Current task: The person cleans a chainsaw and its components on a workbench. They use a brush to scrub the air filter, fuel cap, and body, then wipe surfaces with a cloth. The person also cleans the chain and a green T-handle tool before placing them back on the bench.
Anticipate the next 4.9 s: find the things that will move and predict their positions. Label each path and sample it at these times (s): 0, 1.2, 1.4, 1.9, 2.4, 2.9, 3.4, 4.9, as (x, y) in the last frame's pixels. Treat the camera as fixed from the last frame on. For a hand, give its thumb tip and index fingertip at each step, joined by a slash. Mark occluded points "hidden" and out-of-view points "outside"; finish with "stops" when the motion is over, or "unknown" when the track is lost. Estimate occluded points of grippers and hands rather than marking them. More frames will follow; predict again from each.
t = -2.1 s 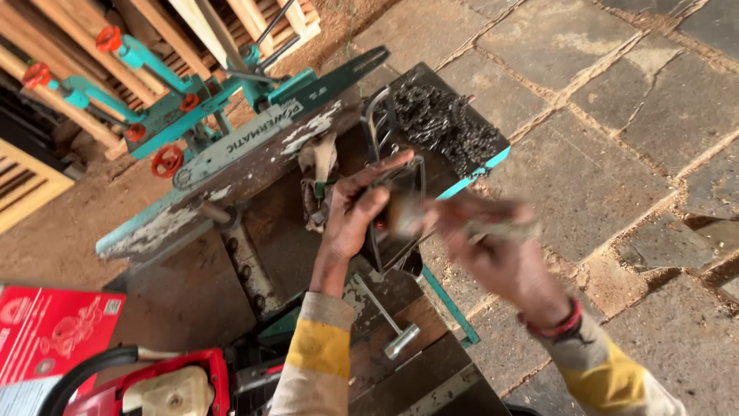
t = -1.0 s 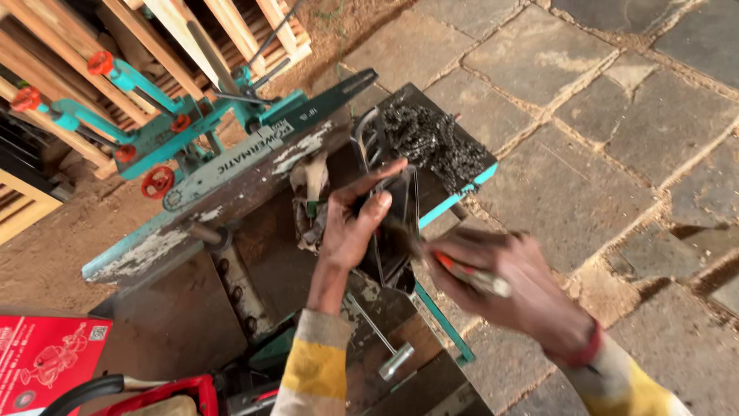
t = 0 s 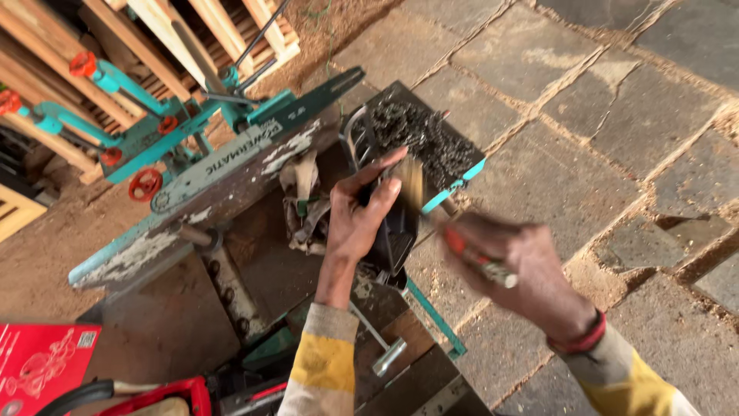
black air filter cover with red knob: (393, 222) (389, 217) (377, 216) (414, 218) (414, 201) (422, 204) (420, 193) (432, 198)
paintbrush: (448, 231) (510, 145) (486, 220) (471, 211) (480, 210) (452, 258) (468, 229) (468, 238)
left hand: (395, 180)/(398, 152) (399, 252)/(386, 172) (362, 231)/(374, 163) (390, 187)/(403, 169) (396, 188)/(412, 162) (402, 179)/(412, 158) (399, 177)/(416, 154) (400, 187)/(411, 166)
right hand: (453, 241)/(444, 230) (539, 151)/(529, 150) (513, 208)/(496, 203) (471, 206)/(467, 201) (458, 218)/(458, 229) (430, 257)/(427, 246) (457, 229)/(454, 226) (457, 253)/(447, 236)

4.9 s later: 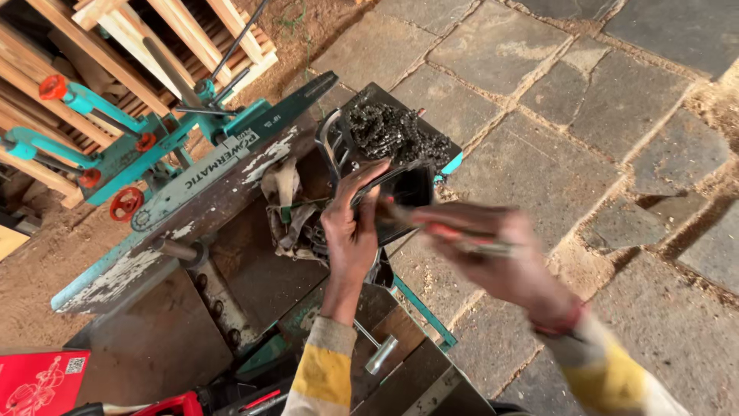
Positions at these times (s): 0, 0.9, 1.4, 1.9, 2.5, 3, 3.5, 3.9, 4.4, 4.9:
black air filter cover with red knob: (404, 196) (388, 209) (228, 255) (154, 346) (118, 394) (233, 375) (282, 308) (393, 310) (481, 311) (478, 312)
paintbrush: (439, 229) (446, 250) (515, 279) outside (372, 365) (380, 250) (355, 263) (337, 273) stops
left hand: (373, 190)/(381, 168) (364, 197)/(367, 175) (164, 276)/(186, 259) (105, 371)/(143, 338) outside/(114, 386) (177, 371)/(200, 369) (220, 325)/(232, 307) (340, 317)/(322, 274) (334, 337)/(332, 309) (351, 347)/(352, 319)
right hand: (432, 246)/(420, 231) (413, 260)/(410, 255) (467, 323)/(460, 315) outside outside (314, 302)/(315, 282) (332, 277)/(307, 295) (460, 279)/(433, 274) (516, 284)/(499, 278) (513, 285)/(496, 276)

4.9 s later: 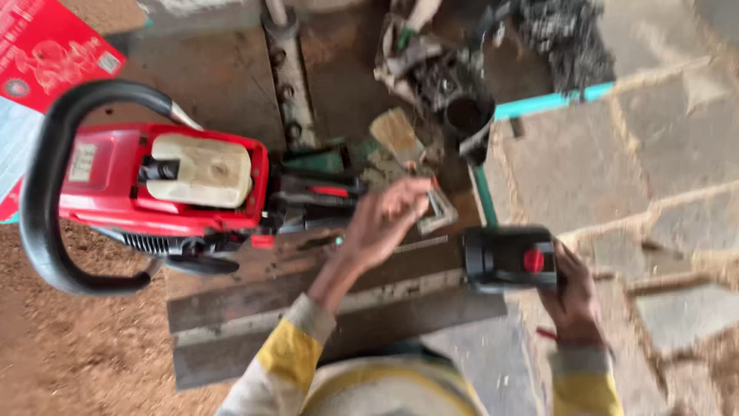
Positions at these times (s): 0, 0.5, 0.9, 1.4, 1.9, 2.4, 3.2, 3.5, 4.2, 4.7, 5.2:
black air filter cover with red knob: (510, 259) (430, 232) (272, 190) (155, 168) (159, 171) (156, 173) (160, 173) (205, 168) (209, 173) (199, 182) (216, 179)
red and black chainsaw: (185, 185) (185, 185) (185, 185) (176, 198) (174, 199) (172, 204) (194, 188) (218, 185) stops
left hand: (430, 211)/(432, 191) (415, 221)/(421, 194) (187, 182)/(176, 151) (24, 119)/(43, 102) (28, 125)/(40, 104) (35, 126)/(43, 106) (158, 180)/(119, 108) (192, 213)/(180, 113) (191, 218)/(194, 125) (213, 210)/(207, 145) (196, 215)/(207, 148)
right hand: (563, 255)/(549, 240) (462, 277)/(499, 179) (276, 256)/(268, 130) (179, 230)/(130, 107) (179, 230)/(137, 112) (172, 226)/(140, 118) (169, 222)/(144, 132) (194, 71)/(214, 28) (190, 123)/(186, 104) (187, 168)/(187, 161) (223, 158)/(245, 162)

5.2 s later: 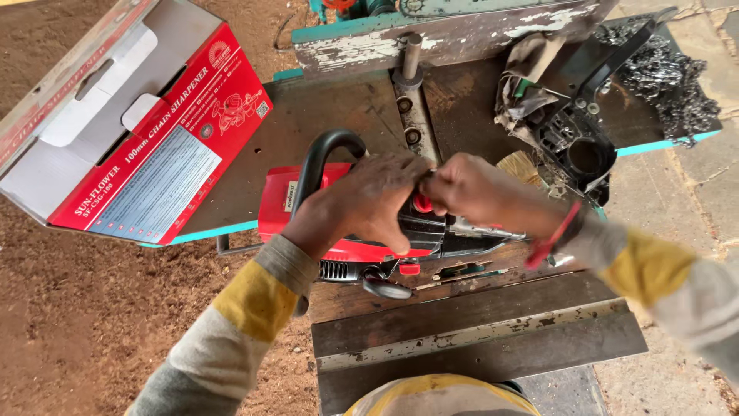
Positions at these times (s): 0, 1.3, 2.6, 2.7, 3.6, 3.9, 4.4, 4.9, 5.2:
left hand: (401, 248)/(420, 187) (393, 247)/(405, 173) (391, 251)/(404, 174) (391, 253)/(404, 175) (393, 251)/(408, 176) (393, 249)/(407, 175) (394, 250)/(406, 180) (391, 252)/(403, 177) (395, 251)/(410, 178)
right hand: (428, 196)/(439, 199) (445, 193)/(456, 185) (434, 183)/(467, 208) (441, 187)/(467, 194) (437, 185)/(430, 173) (435, 196)/(434, 186) (440, 203)/(443, 181) (435, 200)/(460, 209) (429, 219)/(441, 194)

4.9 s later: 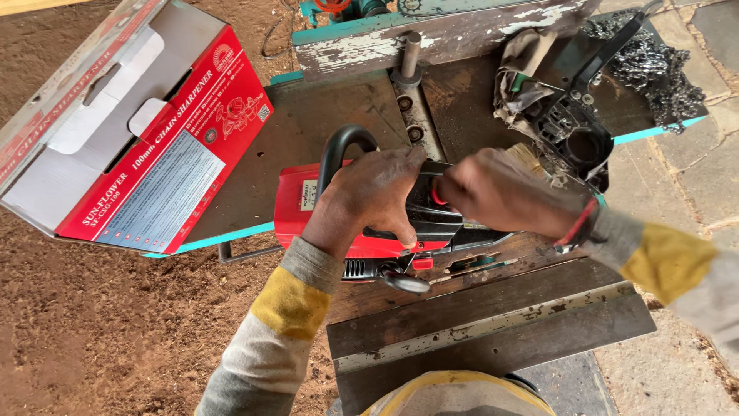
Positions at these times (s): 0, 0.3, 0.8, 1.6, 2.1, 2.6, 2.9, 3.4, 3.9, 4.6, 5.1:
right hand: (444, 193)/(468, 201) (447, 209)/(454, 185) (446, 196)/(472, 204) (450, 200)/(452, 184) (442, 191)/(464, 195) (447, 191)/(468, 207) (451, 198)/(460, 168) (460, 204)/(451, 179) (458, 194)/(455, 187) (458, 206)/(452, 178) (446, 195)/(458, 188)

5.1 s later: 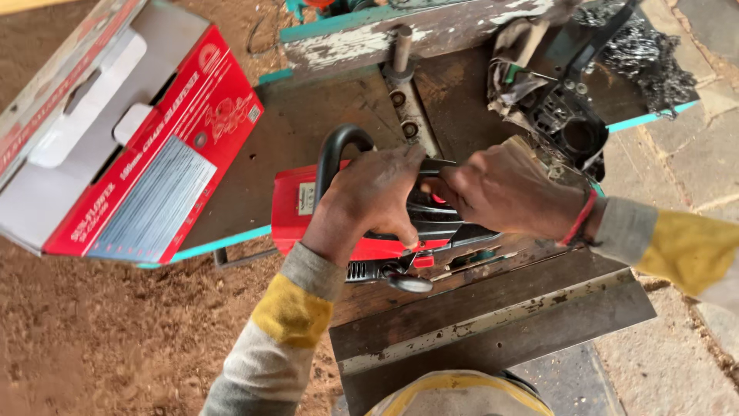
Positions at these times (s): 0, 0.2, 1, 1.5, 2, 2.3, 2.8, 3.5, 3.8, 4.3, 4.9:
red and black chainsaw: (379, 215) (376, 218) (393, 226) (401, 220) (401, 220) (401, 220) (401, 220) (401, 220) (401, 220) (400, 226) (406, 213)
dirty beige cloth: (517, 67) (517, 67) (525, 84) (568, 36) outside outside (717, 279) outside (680, 196) (463, 165) (287, 204)
left hand: (408, 243)/(414, 176) (407, 243)/(413, 171) (425, 250)/(425, 151) (584, 117)/(537, 53) (611, 45)/(598, 48) (715, 72)/(707, 39) (731, 155)/(692, 142) outside (647, 138)/(663, 133) (417, 198)/(400, 160) (378, 195)/(336, 147)
right hand: (444, 193)/(456, 186) (444, 199)/(447, 194) (538, 76)/(532, 77) outside outside outside (670, 271)/(668, 272) outside outside (461, 134)/(465, 103) (342, 226)/(333, 180)

